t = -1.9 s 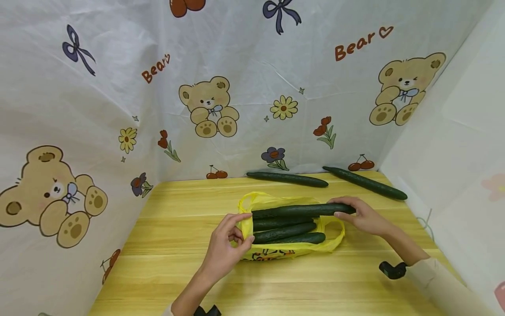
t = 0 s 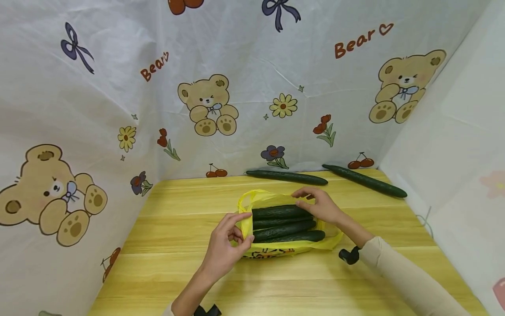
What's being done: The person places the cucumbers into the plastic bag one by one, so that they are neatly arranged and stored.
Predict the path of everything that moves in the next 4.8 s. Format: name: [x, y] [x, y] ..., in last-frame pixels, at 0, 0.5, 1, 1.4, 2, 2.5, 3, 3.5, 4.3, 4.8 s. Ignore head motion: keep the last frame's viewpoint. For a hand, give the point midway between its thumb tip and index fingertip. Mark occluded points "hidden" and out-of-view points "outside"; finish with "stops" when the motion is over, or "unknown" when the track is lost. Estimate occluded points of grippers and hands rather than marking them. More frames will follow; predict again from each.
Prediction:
dark green cucumber: [366, 180] [366, 180] [363, 179] [362, 181] [358, 184] [364, 186] [377, 192] [366, 202] [315, 214] [289, 218]
right hand: [298, 199] [339, 180] [387, 183] [388, 188] [384, 193] [391, 192] [406, 201] [397, 208] [343, 213] [312, 214]

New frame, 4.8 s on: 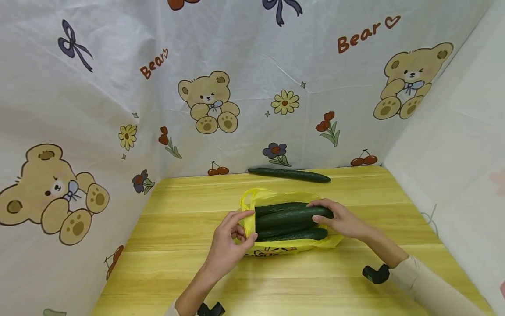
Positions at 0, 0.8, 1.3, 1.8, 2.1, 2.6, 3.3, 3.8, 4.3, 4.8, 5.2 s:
dark green cucumber: [291, 217] [280, 220] stops
dark green cucumber: [290, 174] [290, 174] [290, 174] [290, 174] [290, 174] [291, 174] [289, 175] [290, 174] [307, 175] [325, 178] [338, 187]
right hand: [314, 213] [291, 212] [298, 207] [321, 188] [328, 181] [324, 181] [318, 180] [319, 176] [338, 176] [360, 183] [379, 194]

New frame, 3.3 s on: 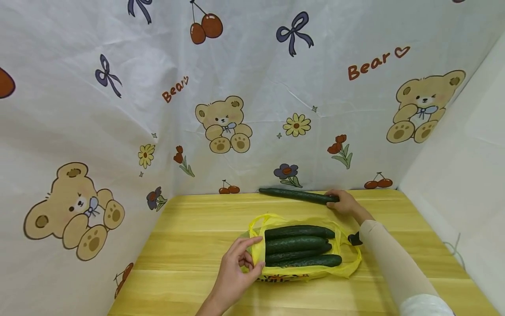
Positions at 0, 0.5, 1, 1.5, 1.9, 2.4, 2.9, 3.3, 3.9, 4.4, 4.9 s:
dark green cucumber: [300, 195] [301, 194] [318, 195] [337, 200] [350, 208] [361, 219] [351, 238] [322, 245] [302, 247] [302, 254] [303, 254]
right hand: [330, 200] [331, 196] [351, 197] [374, 206] [395, 217] [411, 230] [401, 243] [366, 244] [329, 246] [329, 246] [347, 236]

